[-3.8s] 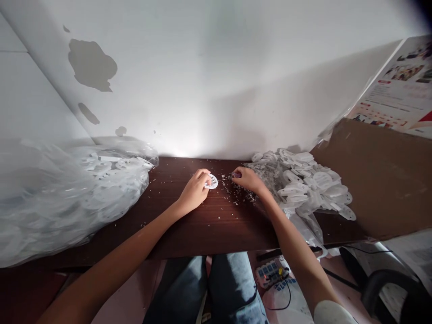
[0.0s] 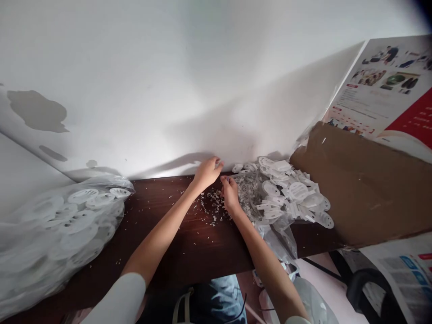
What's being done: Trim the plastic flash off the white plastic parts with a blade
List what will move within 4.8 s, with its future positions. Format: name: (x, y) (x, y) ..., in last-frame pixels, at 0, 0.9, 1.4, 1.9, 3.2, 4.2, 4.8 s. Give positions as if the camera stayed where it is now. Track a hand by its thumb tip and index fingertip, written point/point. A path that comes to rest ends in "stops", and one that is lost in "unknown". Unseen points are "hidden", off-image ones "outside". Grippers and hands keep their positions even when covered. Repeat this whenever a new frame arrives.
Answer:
white oval plastic part: hidden (199, 190) (193, 203) (192, 199) (188, 203) (185, 218) (186, 215)
purple-handled trimming blade: hidden (226, 182) (223, 191) (221, 189) (206, 198) (196, 212) (195, 215)
left hand: (223, 164)/(221, 164) (195, 192)/(196, 184) (189, 201)/(187, 200) (187, 204)/(190, 194) (180, 201)/(189, 195) (183, 201)/(191, 223) (183, 199)/(192, 218)
right hand: (224, 175)/(225, 180) (222, 183)/(222, 181) (220, 192)/(219, 194) (220, 193)/(218, 192) (195, 202)/(197, 198) (188, 212)/(185, 210) (189, 213)/(184, 209)

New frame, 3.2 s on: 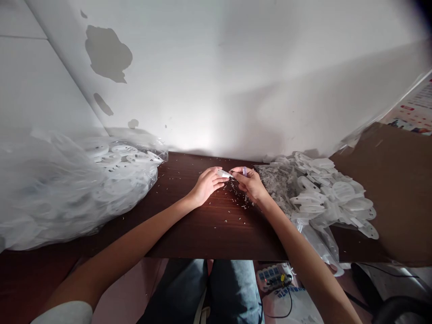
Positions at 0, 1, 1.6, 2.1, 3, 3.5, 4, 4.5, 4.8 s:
white oval plastic part: (223, 175) (220, 187) (220, 186) (220, 188) (224, 177) (222, 175) (222, 176) (216, 174) (214, 171)
purple-handled trimming blade: (244, 172) (234, 183) (231, 186) (234, 181) (236, 186) (234, 187) (237, 185) (236, 181) (232, 181)
left hand: (217, 169)/(222, 168) (220, 170)/(225, 194) (219, 169)/(225, 191) (222, 170)/(230, 193) (225, 177)/(225, 178) (226, 181)/(224, 179) (224, 174)/(223, 176) (222, 174)/(222, 172) (221, 174)/(219, 168)
right hand: (233, 173)/(233, 172) (226, 181)/(222, 179) (225, 183)/(220, 178) (225, 180)/(222, 180) (227, 180)/(231, 177) (226, 180)/(229, 178) (227, 179)/(231, 176) (230, 181)/(229, 180) (227, 181)/(223, 179)

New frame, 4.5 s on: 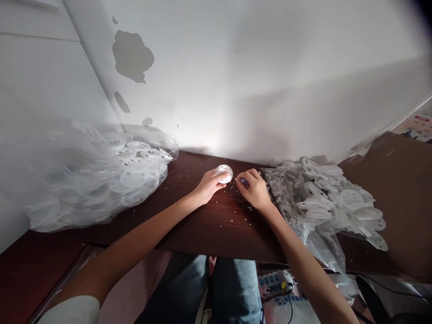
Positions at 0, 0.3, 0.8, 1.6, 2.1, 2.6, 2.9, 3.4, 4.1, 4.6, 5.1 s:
white oval plastic part: (224, 174) (223, 171) (224, 172) (228, 177) (230, 180) (220, 174) (221, 177) stops
purple-handled trimming blade: (244, 182) (239, 182) (238, 185) (241, 182) (242, 179) (232, 180) (232, 181) stops
left hand: (231, 173)/(230, 172) (230, 174)/(227, 167) (230, 176)/(228, 166) (226, 181)/(231, 181) (226, 181)/(233, 177) (227, 178)/(219, 165) (229, 179)/(220, 170) (231, 179)/(224, 176) stops
right hand: (238, 181)/(236, 180) (235, 181)/(231, 179) (233, 182)/(230, 181) (240, 174)/(236, 180) (236, 178)/(238, 182) (233, 183)/(231, 180) (231, 184)/(230, 181) stops

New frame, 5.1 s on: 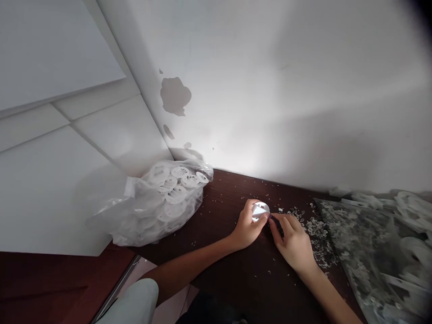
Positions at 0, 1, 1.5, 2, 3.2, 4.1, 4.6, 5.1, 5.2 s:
right hand: (271, 222)/(271, 217) (271, 222)/(271, 217) (271, 222)/(271, 218) (272, 222)/(272, 217) (273, 218)/(272, 215) (273, 215)/(271, 212) (297, 207)/(293, 201) (325, 203)/(309, 198) (313, 204)/(306, 203)

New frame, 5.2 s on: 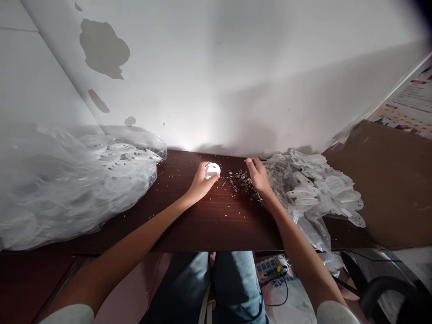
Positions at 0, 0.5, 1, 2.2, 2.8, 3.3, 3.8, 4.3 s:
white oval plastic part: (213, 170) (223, 183) (225, 183) (230, 189) (226, 188) stops
purple-handled trimming blade: hidden (247, 170) (238, 175) (235, 177) (233, 174) (232, 174) (233, 172) (244, 166)
left hand: (218, 175)/(213, 166) (218, 184)/(226, 185) (219, 186)/(223, 185) (221, 188)/(222, 191) (216, 184)/(225, 182) (218, 184)/(225, 184) (217, 184)/(225, 184) (223, 190)/(227, 185)
right hand: (249, 160)/(245, 163) (242, 166)/(238, 170) (235, 175)/(232, 175) (228, 182)/(226, 182) (227, 179)/(229, 184) (227, 179)/(230, 184) (227, 176)/(230, 182) (239, 165)/(235, 170)

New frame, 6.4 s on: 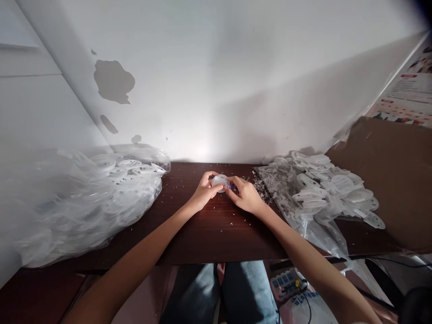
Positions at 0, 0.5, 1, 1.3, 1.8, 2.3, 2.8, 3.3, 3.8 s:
white oval plastic part: (219, 183) (219, 181) (219, 181) (220, 181) (215, 173) (215, 179) stops
left hand: (224, 186)/(218, 177) (223, 183)/(216, 175) (223, 182)/(216, 175) (224, 182)/(216, 176) (221, 178)/(215, 170) (220, 178)/(217, 175) (224, 183)/(218, 175) (222, 185)/(218, 177) (221, 185)/(217, 181)
right hand: (227, 189)/(225, 181) (226, 189)/(226, 178) (225, 185)/(226, 184) (225, 184)/(226, 185) (232, 181)/(229, 183) (232, 177)/(228, 183) (227, 187)/(226, 186) (227, 189)/(227, 189) (228, 189)/(228, 192)

